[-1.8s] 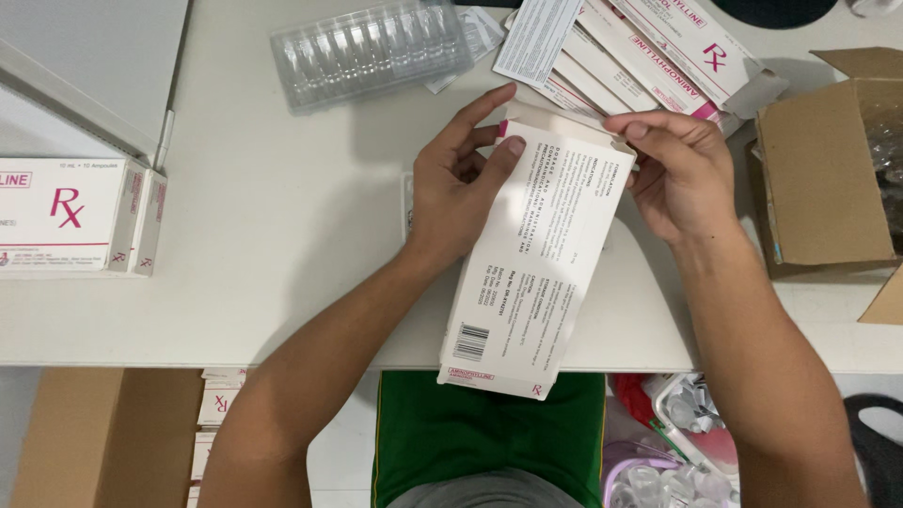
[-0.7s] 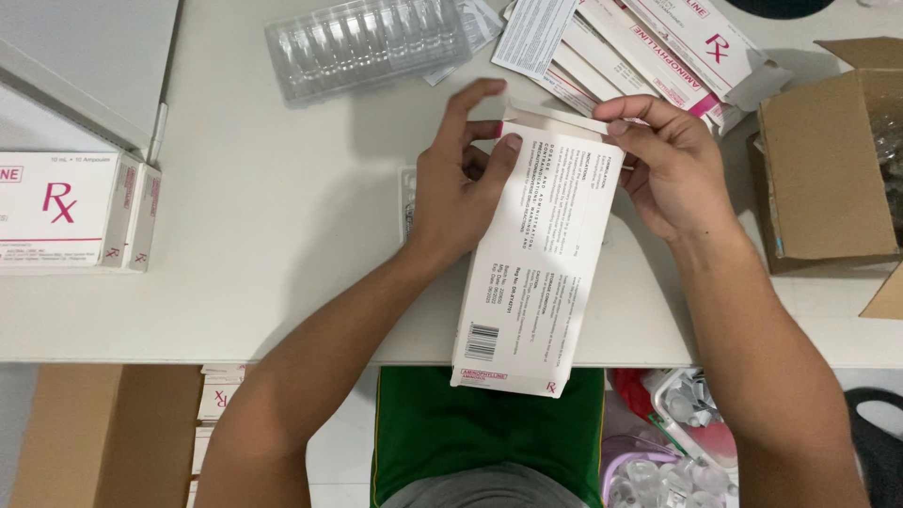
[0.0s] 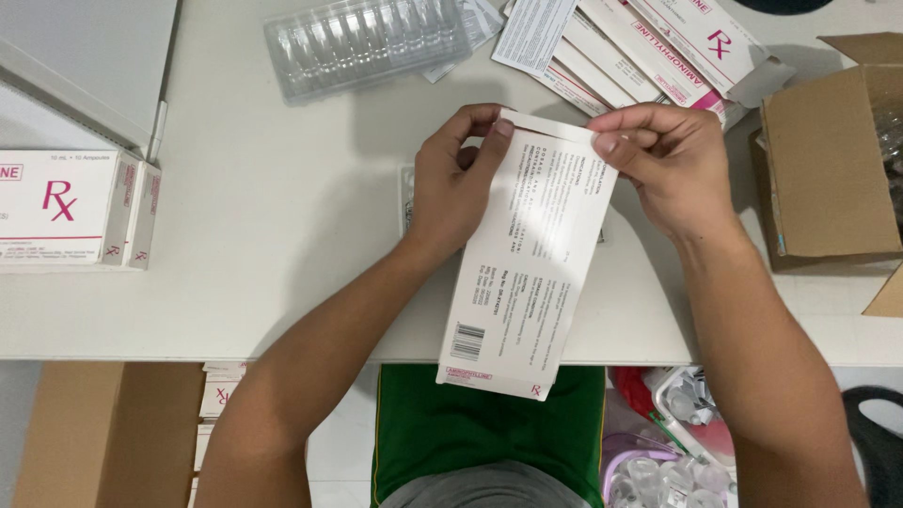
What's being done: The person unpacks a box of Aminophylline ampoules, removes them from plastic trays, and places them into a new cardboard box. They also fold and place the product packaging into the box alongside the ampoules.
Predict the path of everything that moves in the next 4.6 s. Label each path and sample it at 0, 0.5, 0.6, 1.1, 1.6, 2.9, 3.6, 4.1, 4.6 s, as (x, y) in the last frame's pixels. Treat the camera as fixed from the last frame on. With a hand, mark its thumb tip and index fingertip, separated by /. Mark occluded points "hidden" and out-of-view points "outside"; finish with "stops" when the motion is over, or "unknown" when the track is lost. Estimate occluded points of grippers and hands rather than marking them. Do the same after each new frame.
white and pink Aminophylline carton: (531, 254) (527, 261) (527, 265) (530, 274) (526, 277) (533, 267) (537, 272) (526, 279) (528, 276)
left hand: (504, 125)/(510, 120) (488, 132)/(515, 129) (488, 130)/(517, 131) (510, 139)/(512, 143) (511, 136)/(500, 147) (492, 120)/(505, 127) (502, 123)/(513, 126) (498, 135)/(505, 138) (478, 137)/(483, 105)
right hand: (596, 140)/(594, 126) (584, 147)/(582, 131) (582, 149)/(581, 135) (589, 143)/(579, 140) (590, 136)/(586, 141) (629, 107)/(613, 126) (620, 126)/(620, 136) (611, 134)/(615, 142) (596, 155)/(589, 124)

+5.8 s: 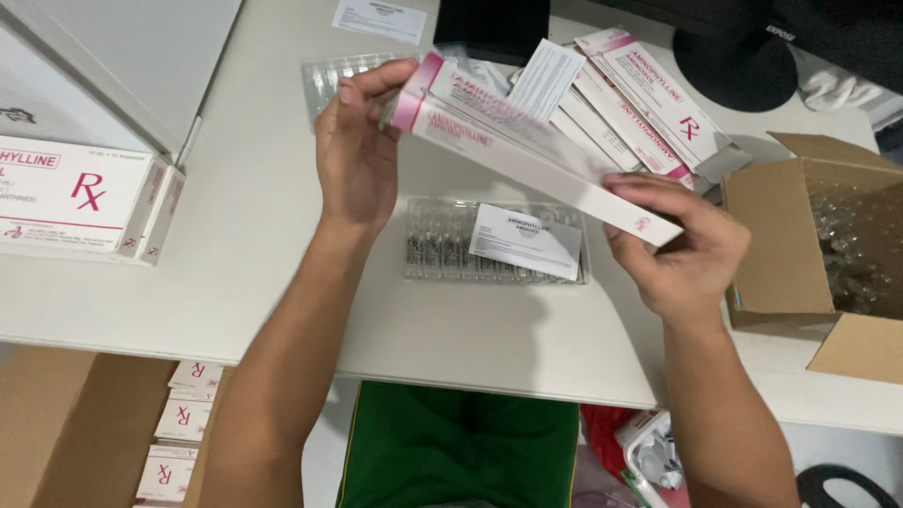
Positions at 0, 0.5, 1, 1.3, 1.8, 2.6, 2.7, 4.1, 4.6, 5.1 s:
white and pink Aminophylline carton: (529, 152) (535, 158) (540, 132) (525, 144) (511, 153) (522, 174) (515, 164) (453, 217) (427, 226) (376, 196)
left hand: (349, 90)/(407, 70) (481, 170)/(439, 74) (482, 159)/(425, 68) (460, 139)/(419, 62) (418, 115)/(403, 59) (447, 152)/(428, 82) (448, 151)/(428, 88) (513, 300)/(519, 149) (499, 327)/(522, 166) (446, 267)/(457, 118)
right hand: (613, 223)/(624, 189) (587, 216)/(595, 188) (675, 198)/(675, 147) (640, 182)/(644, 160) (608, 236)/(641, 119) (576, 240)/(648, 141) (580, 239)/(649, 144) (527, 311)/(572, 171) (510, 309)/(555, 171) (538, 282)/(555, 158)

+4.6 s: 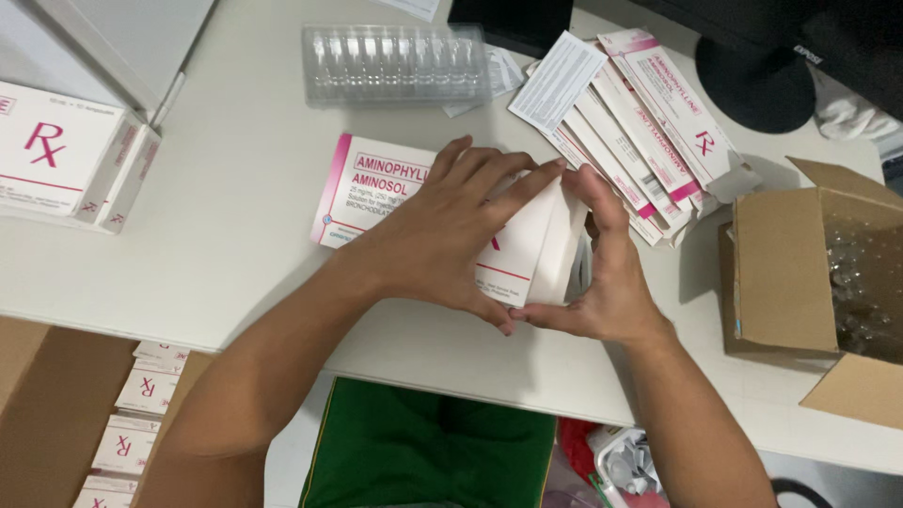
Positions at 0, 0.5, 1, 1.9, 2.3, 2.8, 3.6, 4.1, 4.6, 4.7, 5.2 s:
white and pink Aminophylline carton: (440, 220) (388, 183) (334, 156) (326, 179) (344, 188) (350, 193) (350, 198) (369, 206) stops
clear plastic tray of ampoules: (508, 251) (508, 251) (505, 230) (545, 217) (548, 205) (549, 212) (522, 232) (504, 234) (508, 250) (499, 242) (488, 246)
folded white product leaflet: (540, 249) (540, 249) (535, 234) (563, 237) (570, 219) (571, 228) (546, 246) (515, 244) (523, 260) (517, 253) (493, 247)
left hand: (506, 336)/(555, 166) (457, 267)/(487, 103) (400, 234)/(427, 114) (400, 259)/(425, 150) (419, 271)/(442, 160) (426, 276)/(446, 164) (426, 284)/(451, 167) (443, 297)/(477, 185) (449, 295)/(473, 178) (450, 294)/(474, 176) (446, 297)/(484, 181)
right hand: (517, 315)/(588, 176) (550, 289)/(584, 158) (555, 294)/(549, 237) (577, 288)/(574, 228) (569, 278)/(579, 195) (582, 282)/(570, 218) (563, 301)/(546, 241) (521, 298)/(513, 229) (594, 241)/(583, 216) (583, 246)/(571, 204) (519, 259)/(521, 214)

